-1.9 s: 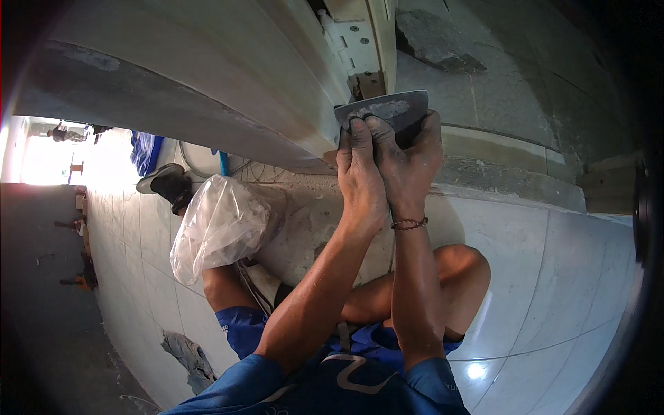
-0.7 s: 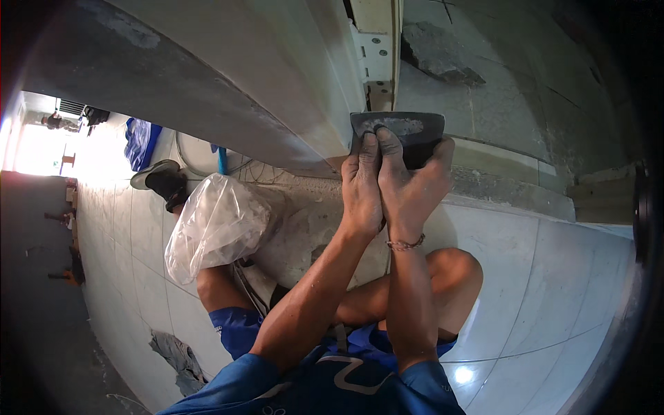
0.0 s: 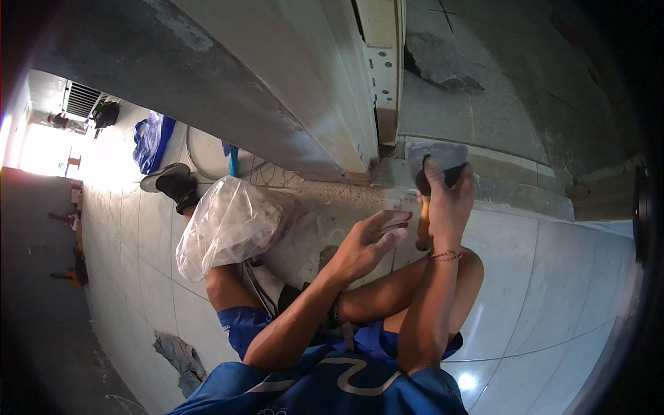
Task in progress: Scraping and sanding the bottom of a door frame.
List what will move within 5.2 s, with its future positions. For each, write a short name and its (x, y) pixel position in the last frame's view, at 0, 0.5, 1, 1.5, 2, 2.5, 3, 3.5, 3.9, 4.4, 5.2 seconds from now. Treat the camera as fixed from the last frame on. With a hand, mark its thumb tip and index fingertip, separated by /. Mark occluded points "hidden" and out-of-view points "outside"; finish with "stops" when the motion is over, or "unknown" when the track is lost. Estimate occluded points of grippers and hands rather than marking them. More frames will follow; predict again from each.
yellow-handled scraper with sandpaper over its blade: (433, 178) (387, 187) (384, 180) (381, 178) (379, 182) (382, 183) (386, 180) (371, 186) (370, 180) (364, 162) (365, 183)
left hand: (404, 231)/(406, 217) (368, 218)/(373, 204) (372, 192)/(377, 199) (365, 180)/(379, 191) (364, 184)/(376, 195) (368, 185)/(377, 204) (371, 182)/(383, 203) (368, 189)/(363, 189) (365, 191)/(357, 192) (359, 178)/(347, 185) (362, 195)/(352, 199)
right hand: (428, 161)/(442, 169) (385, 173)/(401, 170) (377, 164)/(374, 164) (375, 165)/(373, 164) (372, 175)/(372, 162) (379, 173)/(377, 166) (379, 166)/(375, 168) (378, 168)/(396, 159) (373, 163)/(392, 157) (364, 145)/(384, 142) (371, 166)/(382, 167)

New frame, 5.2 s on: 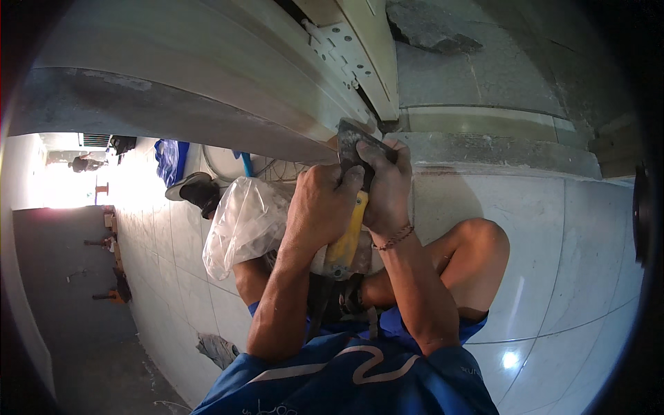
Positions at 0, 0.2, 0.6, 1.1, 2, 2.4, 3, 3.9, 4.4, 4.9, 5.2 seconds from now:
yellow-handled scraper with sandpaper over its blade: (362, 163) (362, 162) (356, 161) (385, 163) (350, 178) (343, 178) (340, 173) (341, 176) (338, 166) (339, 176) (346, 174)
left hand: (357, 176)/(350, 181) (357, 175)/(349, 182) (353, 168)/(345, 177) (377, 177)/(367, 177) (330, 166)/(353, 151) (337, 167)/(357, 146) (331, 160)/(355, 160) (331, 163)/(351, 162) (317, 165)/(321, 157) (323, 167)/(334, 163) (336, 156)/(342, 166)
right hand: (365, 145)/(379, 144) (366, 145)/(379, 143) (359, 144)/(372, 140) (388, 143)/(406, 131) (351, 178)/(354, 144) (349, 182)/(350, 141) (335, 183)/(346, 138) (343, 185)/(350, 142) (340, 175)/(345, 131) (337, 184)/(345, 139) (333, 184)/(348, 136)

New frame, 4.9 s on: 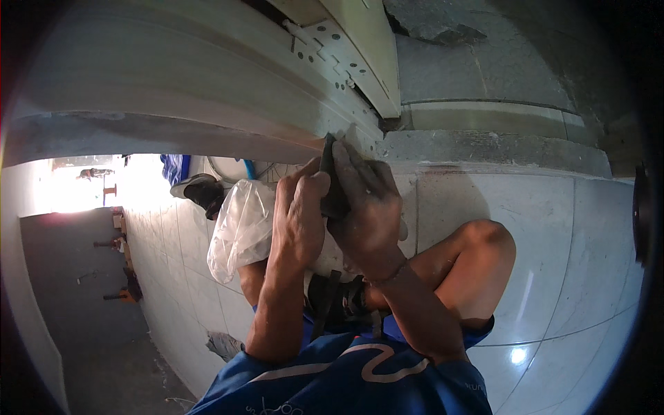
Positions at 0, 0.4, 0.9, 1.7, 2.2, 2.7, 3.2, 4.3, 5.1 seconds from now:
yellow-handled scraper with sandpaper over its blade: (333, 183) (340, 181) (345, 181) (347, 178) (346, 177) (346, 176) (349, 170) (364, 177) (365, 177)
left hand: (315, 175)/(329, 169) (326, 165)/(336, 172) (328, 173)/(335, 178) (329, 166)/(334, 176) (327, 171)/(333, 177) (329, 168)/(336, 172) (334, 165)/(333, 181) (339, 185)/(348, 174) (339, 172)/(385, 171)
right hand: (333, 189)/(338, 144) (329, 189)/(342, 140) (332, 193)/(343, 139) (342, 185)/(343, 139) (338, 195)/(341, 139) (332, 190)/(343, 136) (331, 184)/(342, 131) (355, 177)/(354, 157) (360, 175)/(354, 166)

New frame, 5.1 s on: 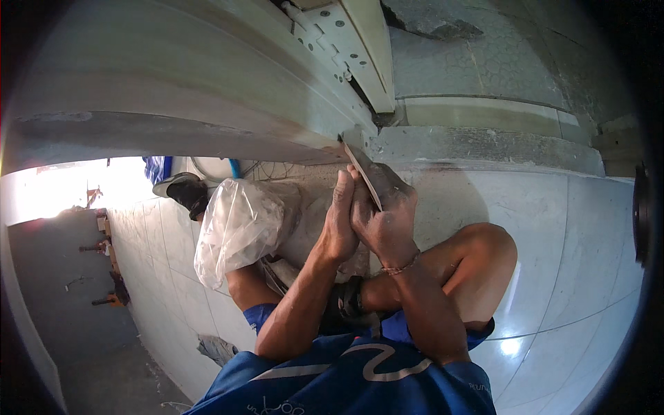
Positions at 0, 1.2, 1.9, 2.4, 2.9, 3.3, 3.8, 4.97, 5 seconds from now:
left hand: (335, 171)/(383, 169) (337, 192)/(367, 191) (384, 196)/(370, 163) (381, 218)/(369, 190) (393, 205)/(379, 181) (381, 207)/(375, 193) (397, 215)/(388, 192) (390, 201)/(381, 186) (388, 200)/(380, 185)
right hand: (358, 175)/(352, 164) (350, 175)/(352, 159) (348, 171)/(348, 141) (358, 178)/(360, 157) (354, 174)/(348, 150) (360, 176)/(359, 159) (355, 190)/(355, 154) (347, 184)/(347, 147) (347, 184)/(347, 147)

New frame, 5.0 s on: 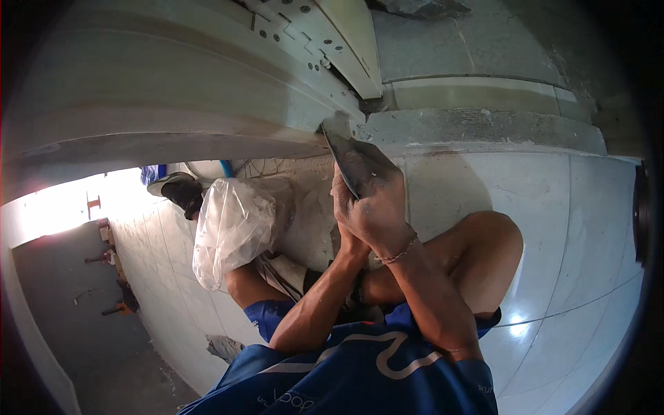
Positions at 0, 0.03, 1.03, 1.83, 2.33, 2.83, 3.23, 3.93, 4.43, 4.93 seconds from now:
yellow-handled scraper with sandpaper over its blade: (350, 166) (350, 166) (360, 194) (355, 168) (361, 156) (352, 170) (350, 157) (344, 139) (344, 171) (350, 162)
left hand: (383, 191)/(374, 176) (381, 191)/(372, 176) (345, 209)/(352, 202) (241, 130)/(259, 103) (251, 134)/(271, 108) (250, 134)/(267, 112) (253, 137)/(267, 117) (249, 139)/(270, 120) (243, 150)/(252, 131) (251, 169)/(254, 156)
right hand: (335, 178)/(331, 139) (334, 177)/(330, 139) (335, 188)/(334, 164) (339, 151)/(335, 157) (334, 143)/(336, 141) (326, 156)/(328, 148) (332, 138)/(336, 135) (326, 131)/(325, 134) (317, 153)/(318, 145) (333, 151)/(335, 157)

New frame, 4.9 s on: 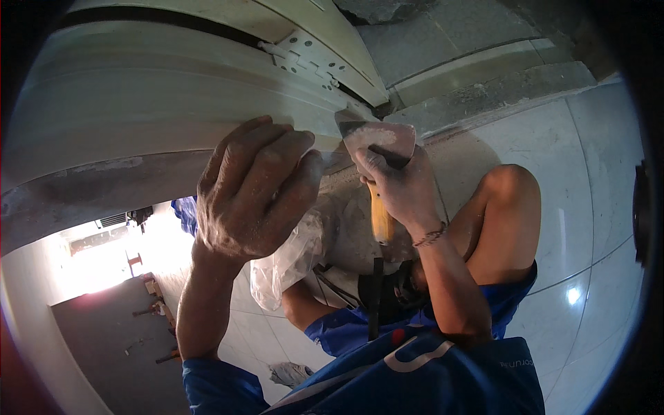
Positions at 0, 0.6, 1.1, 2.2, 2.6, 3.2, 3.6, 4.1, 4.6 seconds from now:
yellow-handled scraper with sandpaper over its blade: (379, 158) (385, 150) (412, 168) (397, 164) (396, 154) (387, 150) (384, 148) (384, 151) (383, 155)
left hand: (305, 168)/(307, 153) (325, 158)/(333, 141) (401, 219)/(393, 196) (392, 196)/(406, 194) (396, 187)/(412, 192) (372, 181)/(362, 167) (359, 183)/(356, 168) (362, 184)/(360, 170) (366, 182)/(365, 170)
right hand: (363, 151)/(366, 157) (374, 149)/(376, 138) (401, 160)/(399, 162) (385, 159)/(388, 158) (388, 159)/(388, 157) (386, 159)/(377, 138) (383, 162)/(376, 136) stops

